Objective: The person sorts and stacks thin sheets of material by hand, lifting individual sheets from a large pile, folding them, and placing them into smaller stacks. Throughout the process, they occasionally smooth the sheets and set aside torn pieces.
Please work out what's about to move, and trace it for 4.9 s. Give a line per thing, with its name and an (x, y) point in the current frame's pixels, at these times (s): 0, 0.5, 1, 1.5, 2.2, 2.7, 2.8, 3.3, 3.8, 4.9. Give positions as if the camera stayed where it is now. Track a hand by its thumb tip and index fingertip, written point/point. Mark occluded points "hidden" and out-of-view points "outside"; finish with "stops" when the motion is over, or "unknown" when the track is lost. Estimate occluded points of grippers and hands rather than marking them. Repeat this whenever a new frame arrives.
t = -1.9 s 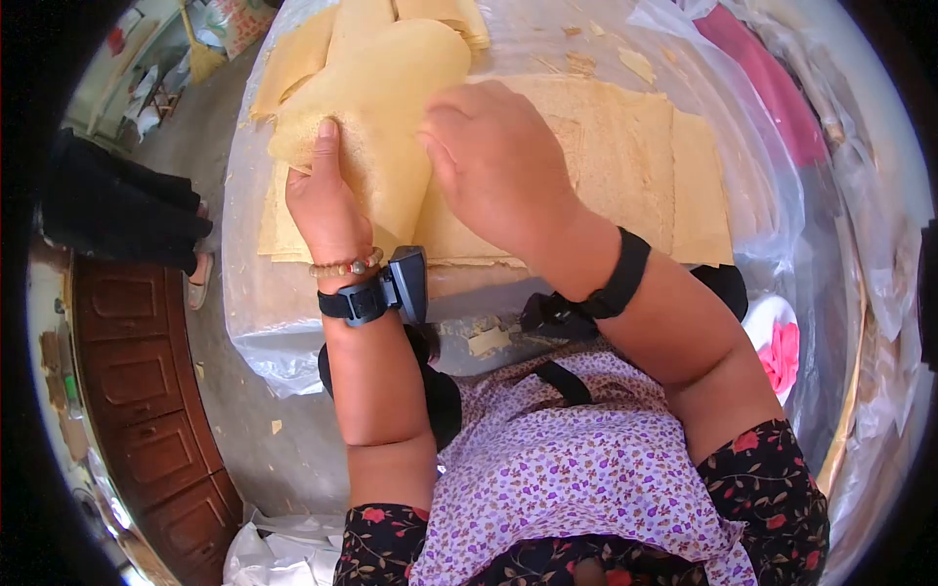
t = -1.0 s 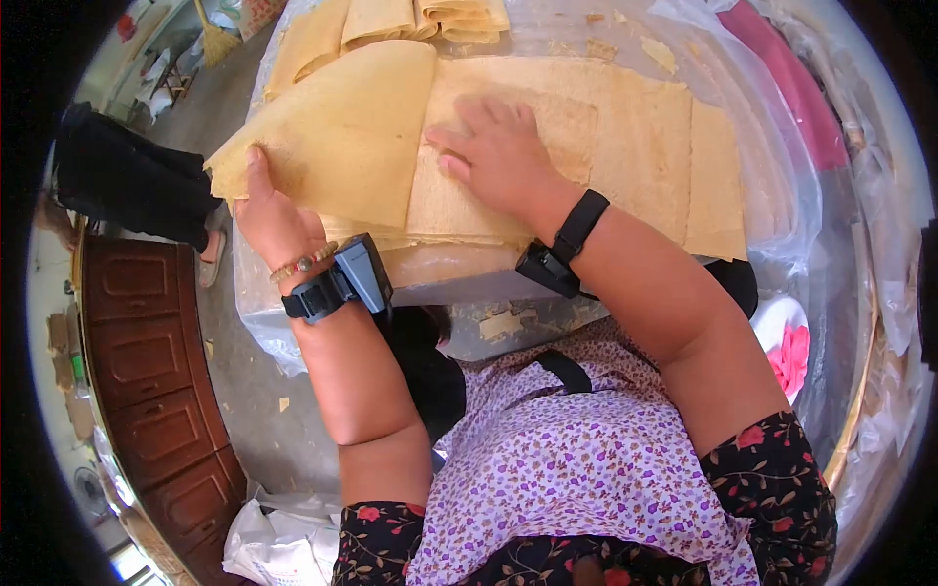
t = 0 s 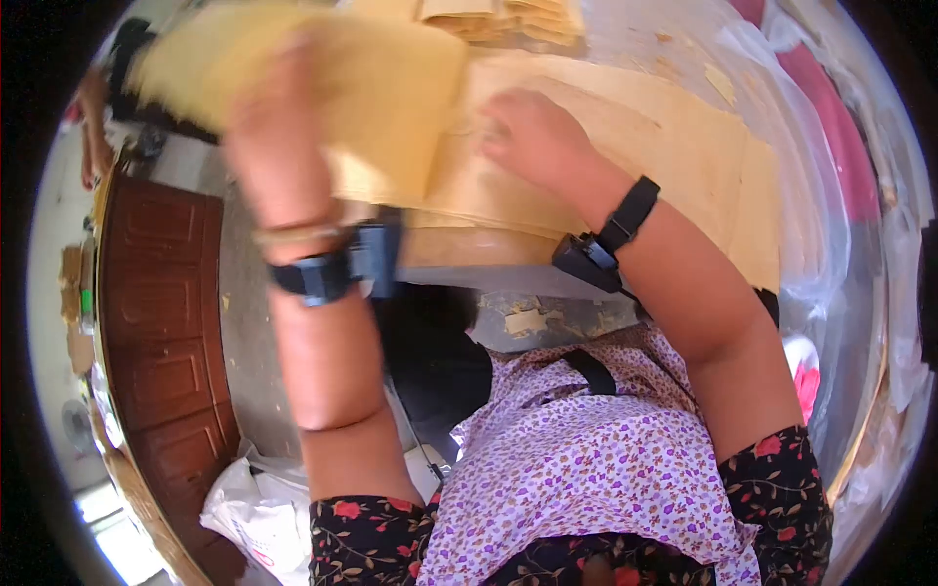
thin yellow sheet: (374, 110) (439, 135) (454, 161) (497, 131) (465, 155) (476, 143) (492, 146) (536, 131) (473, 111) (518, 82)
left hand: (322, 88)/(313, 49) (441, 270)/(446, 249) (435, 215)/(422, 181) (390, 180)/(392, 183) (342, 204)/(346, 196) (359, 180)/(368, 161) (371, 182)/(380, 160) (378, 176)/(388, 154) (384, 166)/(398, 137) (396, 151)/(409, 117)
right hand: (484, 136)/(488, 112) (441, 160)/(429, 186) (448, 88)/(428, 99) (473, 157)/(438, 165) (508, 110)/(466, 111) (492, 166)/(458, 178) (456, 255)/(444, 239) (448, 156)/(440, 134) (454, 88)/(470, 83) (603, 76)/(598, 56)

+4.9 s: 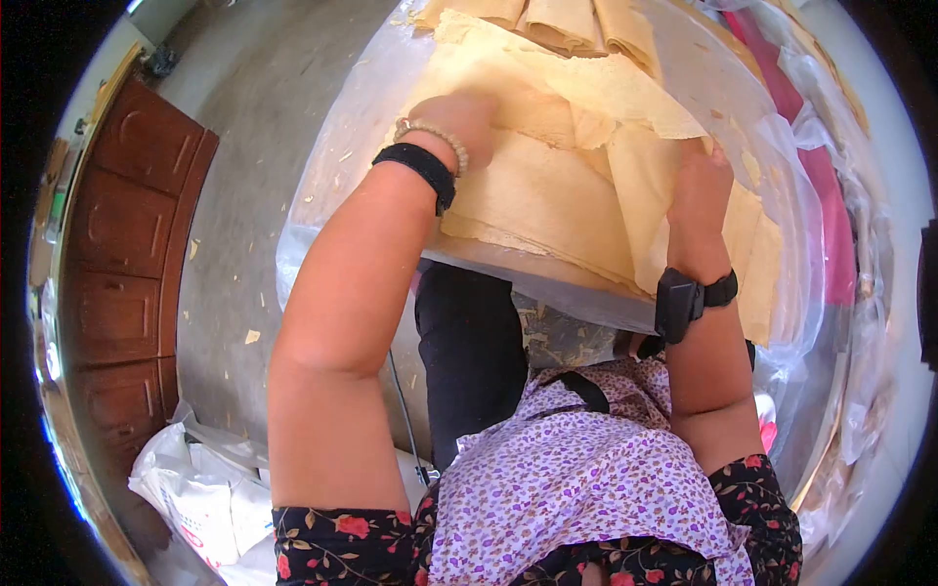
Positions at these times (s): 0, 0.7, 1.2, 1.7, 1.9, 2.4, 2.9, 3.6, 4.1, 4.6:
thin yellow sheet: (616, 117) (688, 161) (625, 175) (633, 187) (687, 220) (695, 240) (692, 236) (676, 251) (667, 241) (692, 197)
left hand: (473, 135)/(491, 107) (627, 139)/(597, 144) (622, 111)/(619, 93) (597, 111)/(596, 92) (683, 192)/(684, 166) (648, 201)/(681, 161) (660, 186)/(661, 154) (676, 151)/(678, 137) (633, 134)/(639, 135) (628, 105)/(628, 121)
right hand: (687, 140)/(684, 120) (763, 162)/(751, 140) (659, 283)/(660, 225) (666, 257)/(665, 233) (741, 228)/(725, 206) (720, 248)/(725, 226) (750, 250)/(757, 232) (699, 216)/(696, 180) (673, 220)/(672, 208) (650, 251)/(671, 210)

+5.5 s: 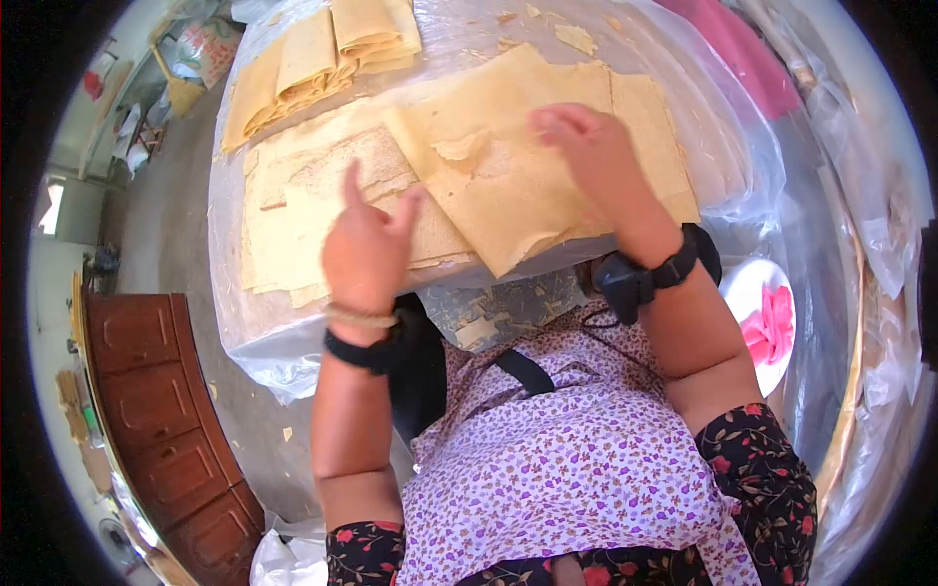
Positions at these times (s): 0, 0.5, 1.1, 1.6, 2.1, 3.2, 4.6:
thin yellow sheet: (506, 161) (469, 151) (437, 163) (431, 168) (421, 174) (398, 220) (370, 224)
left hand: (412, 199)/(352, 166) (380, 156)/(369, 130) (348, 177)/(340, 146) (425, 233)/(424, 200) (423, 242)/(417, 199) (392, 253)/(376, 251) (350, 202)/(329, 206)
right hand: (541, 125)/(536, 112) (568, 185)/(581, 181) (506, 119)/(526, 138) (514, 105)/(523, 122) (492, 131)/(514, 146) (480, 268)/(458, 230) (430, 235)/(411, 190)

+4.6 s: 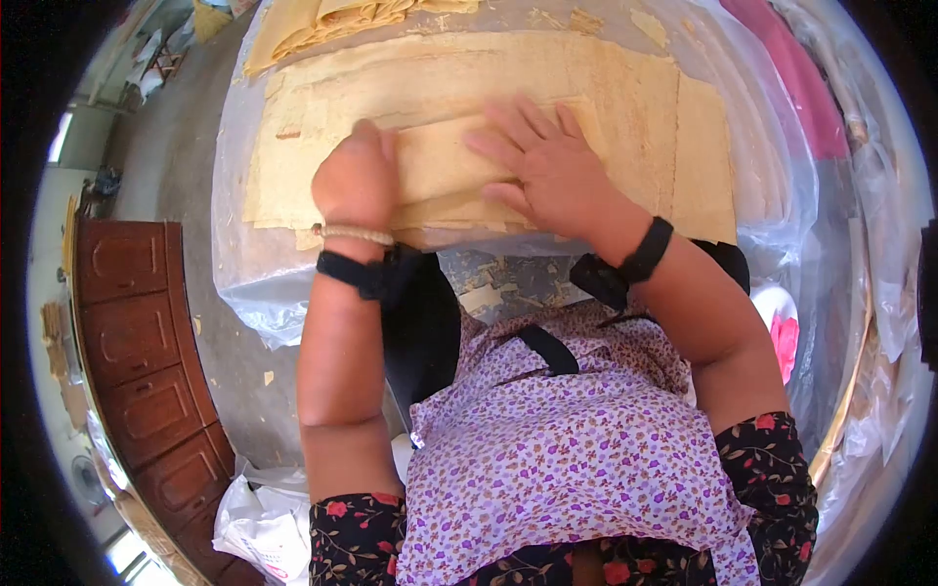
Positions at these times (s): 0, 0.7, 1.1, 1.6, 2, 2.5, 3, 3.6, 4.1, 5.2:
thin yellow sheet: (462, 158) (532, 124) outside outside stops
torn yellow sheet strip: (403, 76) (403, 76) (403, 76) (403, 76) (403, 76) (422, 84) (371, 53) (620, 137) (745, 106) (720, 113)
thin yellow sheet: (528, 73) (528, 73) (528, 73) (528, 73) (528, 73) (528, 73) (528, 73) (528, 73) (528, 73) (573, 123)
left hand: (402, 137)/(374, 137) (453, 155)/(458, 116) outside (304, 187)/(294, 164) (449, 216)/(447, 185) (415, 123)/(409, 109) (339, 80)/(341, 79) (640, 211)/(668, 210) (596, 289)/(622, 276) (623, 202)/(620, 198)
right hand: (490, 189)/(478, 137) (605, 149)/(613, 84) (664, 124)/(666, 91) (671, 154)/(665, 135) (688, 173)/(666, 165) (688, 199)/(670, 182) (688, 199)/(669, 184) (739, 214)/(695, 193) (795, 146)/(784, 129) (674, 199)/(672, 191)

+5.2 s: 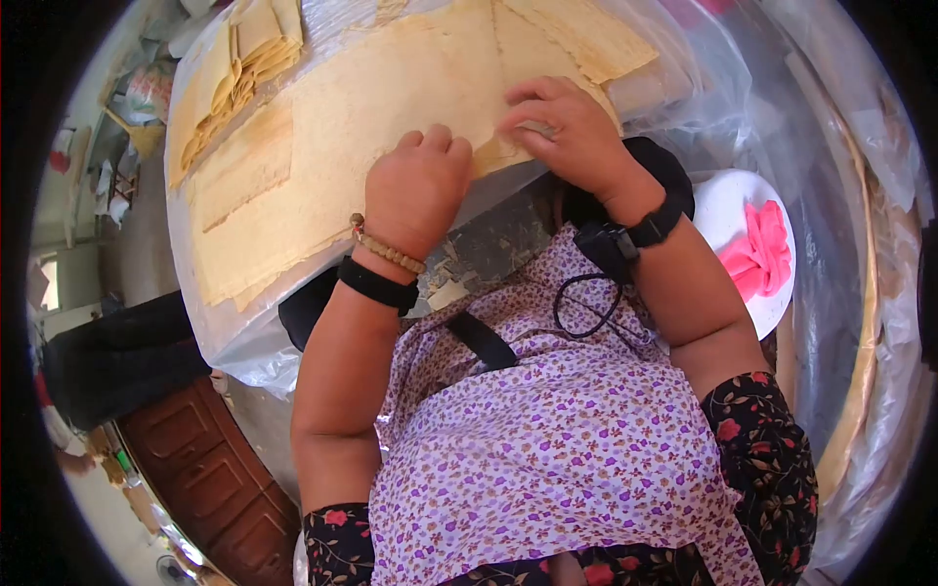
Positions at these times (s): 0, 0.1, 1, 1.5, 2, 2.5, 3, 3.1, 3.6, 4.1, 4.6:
thin yellow sheet: (366, 125) (367, 117) (410, 124) (389, 102) (408, 99) (373, 92) (273, 150) (275, 169) (291, 153) (255, 148) (202, 209)
left hand: (460, 164)/(452, 162) (459, 158)/(451, 156) (395, 96)/(387, 98) (446, 156)/(432, 142) (408, 107)/(393, 106) (330, 100)/(333, 87) (262, 206)/(263, 197) (268, 227)/(275, 220) (282, 212)/(273, 228) (307, 204)/(253, 164) (144, 272)/(148, 260)
right hand: (518, 134)/(511, 127) (518, 135)/(514, 127) (506, 121)/(512, 119) (498, 123)/(492, 114) (446, 136)/(439, 124) (421, 118)/(427, 92) (413, 103)/(408, 78) (403, 106)/(404, 80) (294, 149)/(323, 134) (263, 140)/(277, 138) (294, 170)/(286, 141)

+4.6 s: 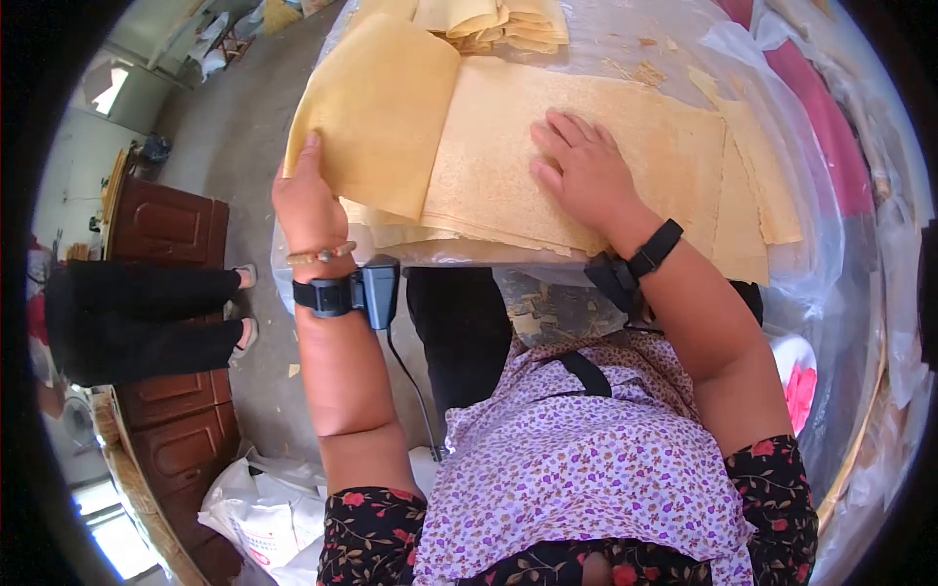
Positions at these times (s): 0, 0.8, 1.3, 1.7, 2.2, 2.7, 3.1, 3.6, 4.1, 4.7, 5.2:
thin yellow sheet: (381, 120) (186, 198) (562, 168) (608, 167) (654, 206) (673, 227) (668, 228) (670, 195) (679, 192) (682, 211) (676, 202)
left hand: (312, 136)/(317, 127) (126, 218)/(137, 206) (640, 253)/(637, 215) (546, 270)/(573, 235) (699, 321)/(721, 311) (589, 175)/(641, 159) (588, 244)/(637, 228) (612, 222)/(588, 218) (637, 209)/(629, 169) (620, 219)/(610, 213) (613, 167)/(589, 166)
right hand: (541, 164)/(541, 132) (544, 165)/(543, 130) (644, 187)/(626, 167) (688, 161)/(691, 105) (700, 286)/(691, 265) (715, 283)/(715, 266) (716, 289)/(709, 273) (722, 232)/(720, 235) (692, 265)/(694, 232) (736, 222)/(729, 214) (724, 192)/(741, 165)

